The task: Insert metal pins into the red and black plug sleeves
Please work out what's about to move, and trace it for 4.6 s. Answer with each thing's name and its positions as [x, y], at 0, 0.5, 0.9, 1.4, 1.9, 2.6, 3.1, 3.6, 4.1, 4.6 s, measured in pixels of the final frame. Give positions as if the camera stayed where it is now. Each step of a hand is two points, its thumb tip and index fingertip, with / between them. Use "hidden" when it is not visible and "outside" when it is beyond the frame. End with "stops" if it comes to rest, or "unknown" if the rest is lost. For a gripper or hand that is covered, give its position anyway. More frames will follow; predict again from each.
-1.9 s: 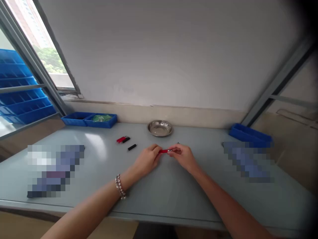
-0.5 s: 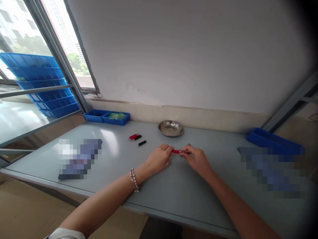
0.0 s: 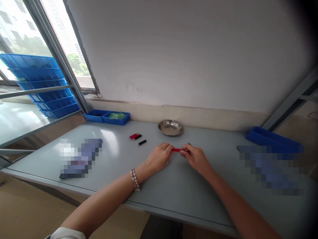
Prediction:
red plug sleeve: [176, 150] [175, 151] [147, 128] [128, 135] stops
black plug sleeve: [143, 143] [143, 143] [143, 143] [143, 143] [143, 143] [170, 148] [173, 150] stops
small metal pin: hidden hidden hidden hidden [192, 142] [182, 148] [178, 150] [180, 150] [180, 148] hidden
left hand: [173, 151]/[173, 151] [172, 153]/[174, 153] [145, 130]/[146, 130] [126, 135]/[126, 135] [134, 134]/[135, 133] [168, 151]/[170, 149] [170, 152]/[172, 151] stops
right hand: [181, 151]/[181, 153] [180, 152]/[182, 157] [190, 143]/[191, 143] [190, 146]/[191, 146] [191, 142]/[192, 143] [182, 148]/[181, 147] [179, 151]/[178, 149] [178, 152]/[178, 150] [179, 151]/[179, 147] [180, 151]/[180, 156]

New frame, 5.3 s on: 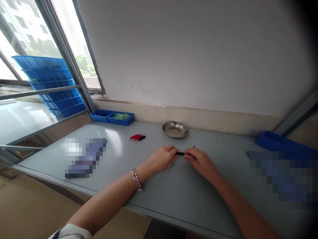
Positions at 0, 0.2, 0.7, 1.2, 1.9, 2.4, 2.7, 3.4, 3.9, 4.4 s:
black plug sleeve: [180, 154] [173, 145] [131, 134] [133, 135] hidden hidden hidden [142, 140] stops
black plug sleeve: [142, 138] [142, 138] [142, 138] [142, 138] [142, 138] [151, 143] [152, 144] [174, 146] [178, 148] [178, 149]
small metal pin: hidden hidden hidden hidden [193, 148] [193, 147] [192, 148] [187, 150] [184, 151] [184, 152]
left hand: [177, 157]/[179, 155] [169, 147]/[171, 145] [129, 136]/[128, 135] [133, 136]/[132, 137] [141, 135]/[139, 135] [148, 146]/[148, 145] [146, 147]/[148, 147] [170, 151]/[173, 147] [175, 155]/[175, 152] [175, 155]/[175, 153]
right hand: [184, 155]/[184, 158] [187, 152]/[187, 150] [195, 148]/[194, 146] [195, 147]/[194, 147] [193, 148]/[192, 149] [193, 148]/[192, 148] [192, 148]/[192, 148] [187, 150]/[186, 150] [183, 152]/[183, 151] [184, 152]/[184, 153]

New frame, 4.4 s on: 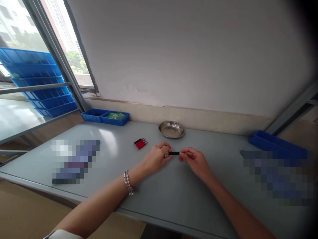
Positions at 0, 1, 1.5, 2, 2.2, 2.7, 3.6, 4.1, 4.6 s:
red plug sleeve: [141, 147] [141, 147] [141, 147] [141, 147] [141, 147] [141, 147] [141, 147] [143, 143] [156, 145]
black plug sleeve: [174, 153] [174, 154] [175, 155] [174, 155] [174, 156] [139, 134] [137, 139] stops
small metal pin: [181, 153] [181, 154] [182, 155] [181, 154] [168, 146] [144, 130] hidden hidden hidden
left hand: [171, 156]/[171, 155] [171, 157]/[172, 155] [172, 157]/[172, 155] [172, 158]/[173, 156] [172, 158]/[172, 156] [141, 135]/[140, 135] [137, 139]/[137, 139] [142, 146]/[143, 145] [151, 148]/[152, 146]
right hand: [180, 153]/[181, 155] [181, 154]/[180, 156] [182, 153]/[184, 162] [181, 155]/[183, 159] [181, 156]/[183, 162] [184, 152]/[184, 155] stops

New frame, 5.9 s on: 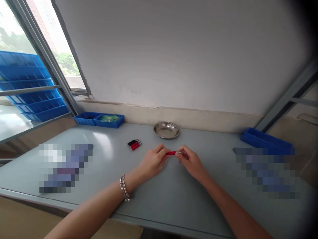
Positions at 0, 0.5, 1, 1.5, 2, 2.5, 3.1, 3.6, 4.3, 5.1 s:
red plug sleeve: [135, 148] [135, 148] [135, 148] [135, 148] [135, 148] [135, 148] [135, 148] [135, 148] [137, 146] [169, 159]
red plug sleeve: [170, 153] [170, 152] [170, 154] [171, 154] [171, 156] [169, 151] [164, 149] [129, 139] stops
small metal pin: [177, 153] [177, 153] [177, 154] [177, 155] [177, 155] [187, 149] hidden hidden hidden hidden
left hand: [168, 155]/[171, 153] [167, 155]/[171, 153] [168, 155]/[172, 153] [168, 156]/[173, 154] [169, 157]/[172, 157] [166, 153]/[169, 153] [163, 151]/[165, 149] [128, 139]/[127, 141] [136, 148]/[134, 147] [169, 162]/[168, 160]
right hand: [176, 153]/[178, 156] [176, 153]/[176, 156] [175, 154]/[178, 156] [177, 152]/[179, 155] [176, 155]/[180, 157] [184, 151]/[185, 151] [191, 156]/[187, 156] [189, 153]/[187, 152] [189, 150]/[186, 150] [172, 156]/[173, 163]

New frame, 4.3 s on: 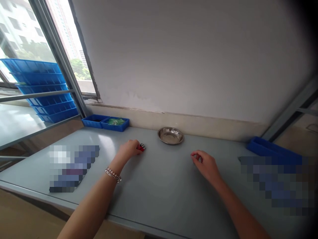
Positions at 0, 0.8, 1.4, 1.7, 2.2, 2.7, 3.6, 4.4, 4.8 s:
red plug sleeve: [142, 149] [174, 164] [178, 162] [177, 160] [177, 159] [176, 159] [170, 153] [132, 140] [134, 142]
small metal pin: hidden hidden hidden [183, 160] [183, 158] [183, 158] [190, 155] hidden hidden
left hand: [140, 152]/[138, 150] [173, 168]/[172, 166] [175, 164]/[172, 165] [175, 163]/[172, 165] [174, 161]/[172, 162] [174, 161]/[171, 162] [168, 155]/[166, 160] [131, 139]/[131, 139] [134, 141]/[133, 141]
right hand: [193, 156]/[191, 157] [177, 162]/[177, 169] [183, 156]/[188, 168] [183, 158]/[185, 165] [182, 158]/[183, 163] [183, 158]/[181, 162] [188, 155]/[188, 155] [192, 160]/[193, 160] [193, 161]/[193, 161]

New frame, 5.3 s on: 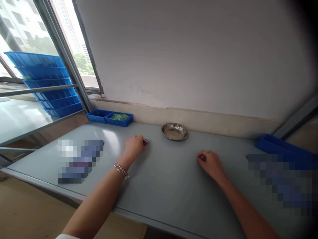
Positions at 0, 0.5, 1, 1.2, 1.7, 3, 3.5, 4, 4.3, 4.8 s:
red plug sleeve: [145, 144] [167, 150] [180, 157] [180, 157] [180, 159] [180, 158] [180, 157] [178, 156] [143, 128] [134, 136]
small metal pin: hidden [173, 149] [186, 157] [186, 158] hidden [186, 158] [186, 157] [189, 154] hidden hidden
left hand: [143, 145]/[142, 144] [164, 153]/[164, 151] [178, 161]/[180, 159] [179, 161]/[180, 159] [175, 160]/[179, 160] [176, 158]/[179, 159] [176, 158]/[178, 160] [174, 156]/[176, 156] [143, 131]/[143, 129] [134, 137]/[133, 137]
right hand: [198, 158]/[198, 158] [189, 152]/[188, 153] [187, 153]/[191, 164] [186, 154]/[190, 165] [184, 157]/[189, 167] [185, 157]/[189, 165] [185, 158]/[187, 161] [188, 155]/[187, 155] [198, 150]/[197, 149] [197, 156]/[195, 156]

